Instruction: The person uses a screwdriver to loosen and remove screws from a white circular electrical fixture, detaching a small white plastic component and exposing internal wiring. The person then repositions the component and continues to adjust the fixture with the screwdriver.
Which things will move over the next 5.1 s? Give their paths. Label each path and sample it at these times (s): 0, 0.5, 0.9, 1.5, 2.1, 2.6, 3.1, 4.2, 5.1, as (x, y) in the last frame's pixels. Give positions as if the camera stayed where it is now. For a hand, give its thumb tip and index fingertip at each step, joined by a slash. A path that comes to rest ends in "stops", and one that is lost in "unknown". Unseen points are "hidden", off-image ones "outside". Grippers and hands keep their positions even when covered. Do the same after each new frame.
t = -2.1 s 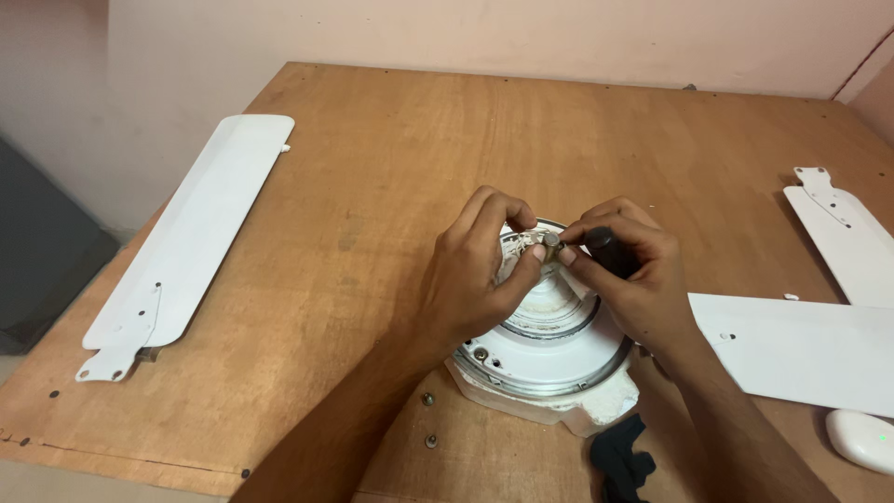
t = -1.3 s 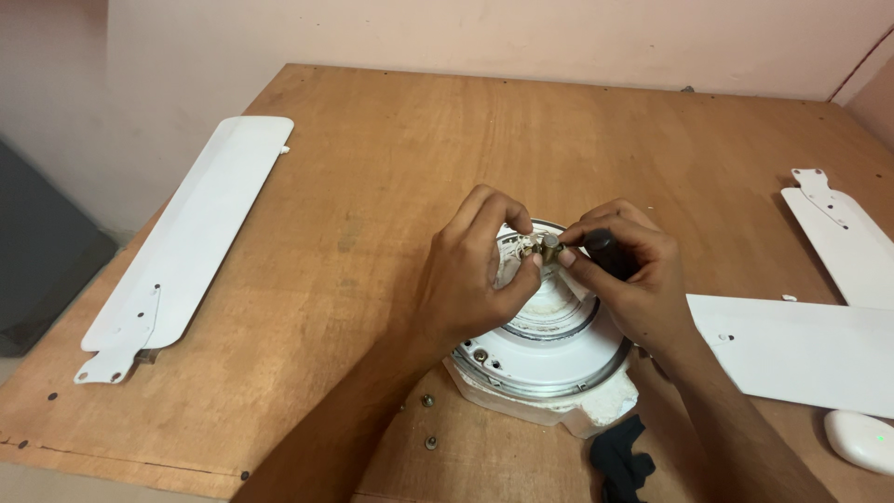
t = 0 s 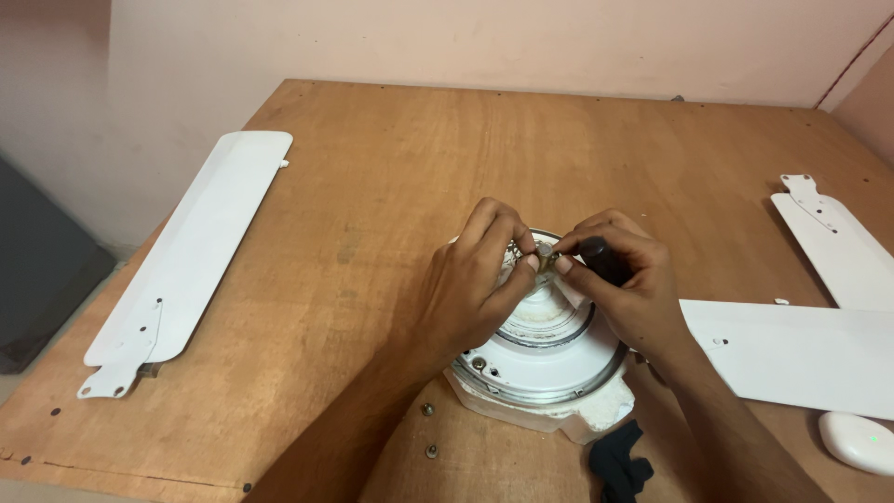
left hand: (526, 259)/(518, 251) (529, 251)/(519, 253) (530, 251)/(520, 254) (526, 268)/(518, 253) (532, 256)/(515, 256) (526, 268)/(518, 253) (535, 244)/(526, 247) (532, 241)/(523, 247) (522, 264)/(517, 255)

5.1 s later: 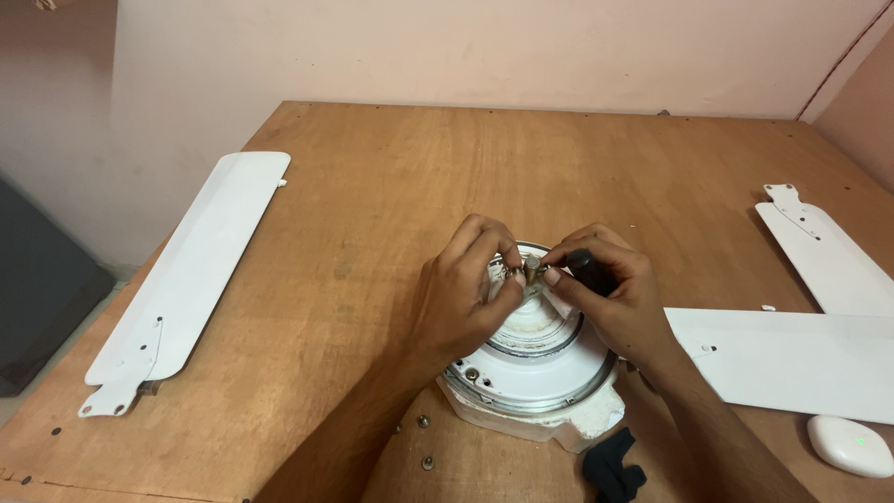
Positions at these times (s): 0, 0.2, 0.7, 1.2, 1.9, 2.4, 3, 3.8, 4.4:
left hand: (509, 278)/(505, 269) (517, 261)/(508, 264) (512, 261)/(503, 266) (515, 269)/(502, 264) (517, 259)/(504, 266) (512, 285)/(503, 268) (509, 273)/(501, 269) (511, 254)/(501, 264) (516, 276)/(502, 266)

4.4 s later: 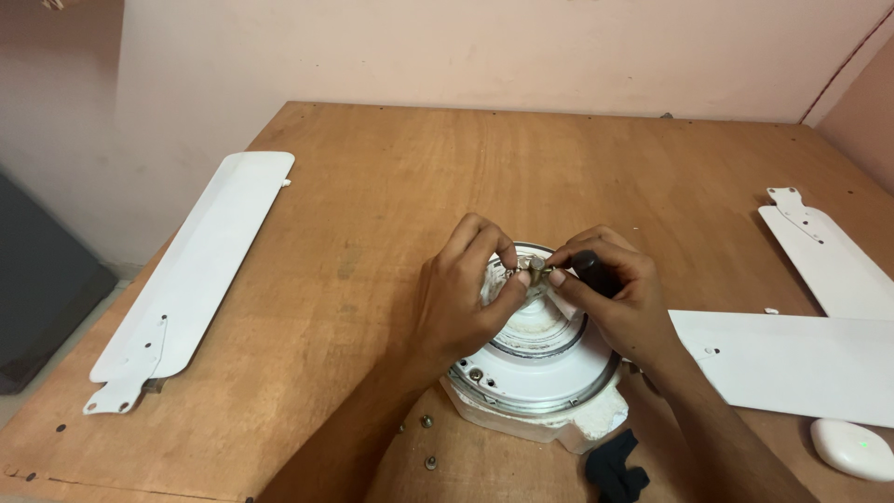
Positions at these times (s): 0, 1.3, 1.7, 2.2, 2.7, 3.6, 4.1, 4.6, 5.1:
black-handled screwdriver: (596, 274) (595, 273) (597, 273) (597, 275) (598, 278) (478, 410) (431, 377) (420, 370) (534, 289)
long metal bolt: (518, 270) (515, 268) (499, 265) (401, 250) (420, 288) (411, 299) stops
small metal nut: (550, 268) (548, 267) (551, 267) (550, 269) (550, 272) hidden hidden hidden (400, 389)
left hand: (519, 276)/(505, 266) (507, 271)/(500, 273) (477, 245)/(474, 263) (393, 241)/(387, 254) (416, 285)/(402, 292) (390, 239)/(378, 246) (379, 237)/(368, 248) (380, 238)/(368, 251) (402, 234)/(390, 243)
right hand: (552, 279)/(550, 266) (554, 279)/(550, 266) (554, 278)/(550, 266) (555, 280)/(551, 267) (553, 284)/(549, 270) (490, 413)/(457, 373) (421, 381)/(424, 377) (413, 374)/(424, 377) (517, 295)/(507, 262)

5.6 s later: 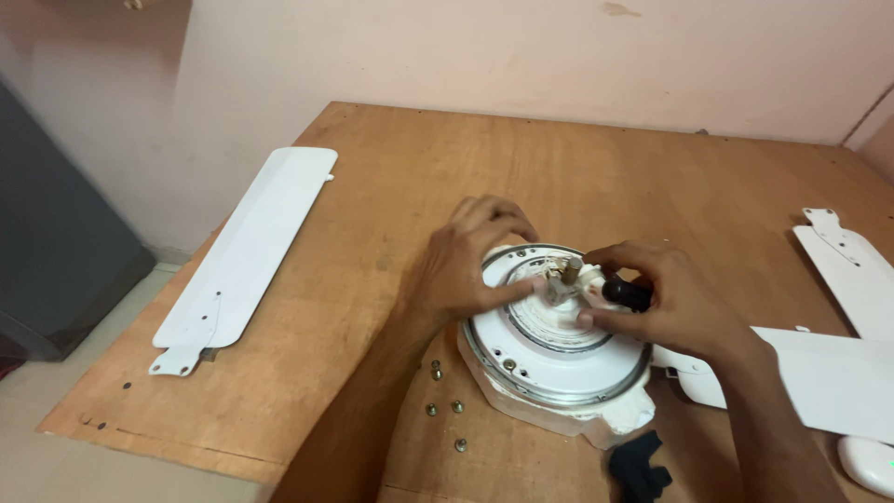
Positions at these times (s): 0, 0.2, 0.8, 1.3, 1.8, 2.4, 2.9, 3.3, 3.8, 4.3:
black-handled screwdriver: (627, 293) (623, 295) (626, 285) (773, 284) (680, 269) (658, 268) (652, 274) stops
left hand: (541, 284)/(527, 243) (560, 317)/(549, 252) (560, 321)/(568, 232) (573, 312)/(558, 251) (585, 312)/(551, 264) stops
right hand: (583, 318)/(587, 265) (588, 316)/(589, 275) (592, 305)/(584, 267) (879, 235)/(760, 265) (717, 240)/(694, 251) (690, 253)/(679, 257) (680, 267)/(670, 263) (667, 282)/(659, 263) stops

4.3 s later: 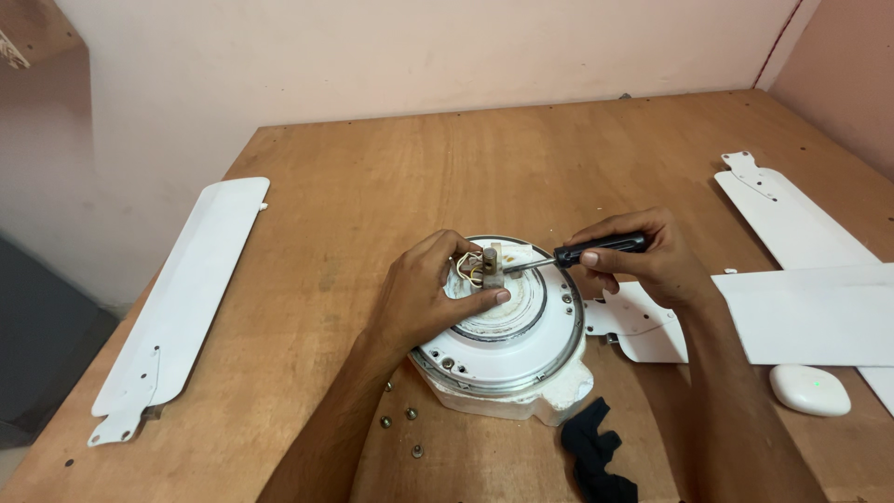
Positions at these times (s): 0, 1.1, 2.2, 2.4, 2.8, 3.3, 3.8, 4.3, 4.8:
right hand: (586, 262)/(575, 245) (585, 267)/(576, 246) (577, 265)/(567, 249) (573, 262)/(567, 258) (572, 277)/(560, 253) (567, 289)/(559, 252) (566, 274)/(564, 262) (569, 266)/(569, 257) (571, 267)/(568, 256)

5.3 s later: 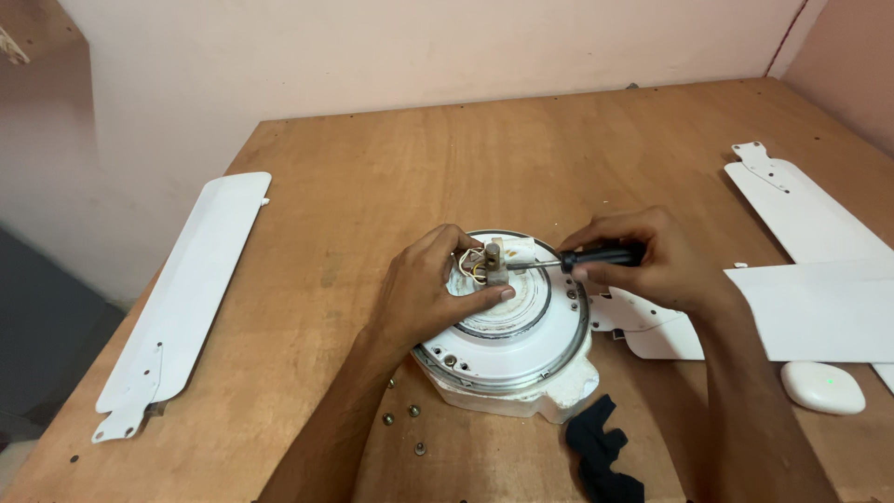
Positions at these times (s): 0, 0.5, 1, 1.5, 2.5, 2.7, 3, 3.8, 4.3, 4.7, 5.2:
black-handled screwdriver: (576, 261) (574, 261) (575, 265) (578, 256) (547, 282) (543, 286) (544, 289) (547, 283) (551, 275) (573, 264) (583, 285)
right hand: (580, 276)/(568, 257) (575, 282)/(567, 249) (575, 266)/(571, 275) (583, 279)/(568, 247) (516, 286)/(516, 265) (516, 276)/(515, 265) (516, 274)/(519, 264) (516, 286)/(518, 263) (519, 284)/(515, 263) (566, 277)/(562, 266) (581, 301)/(576, 282)

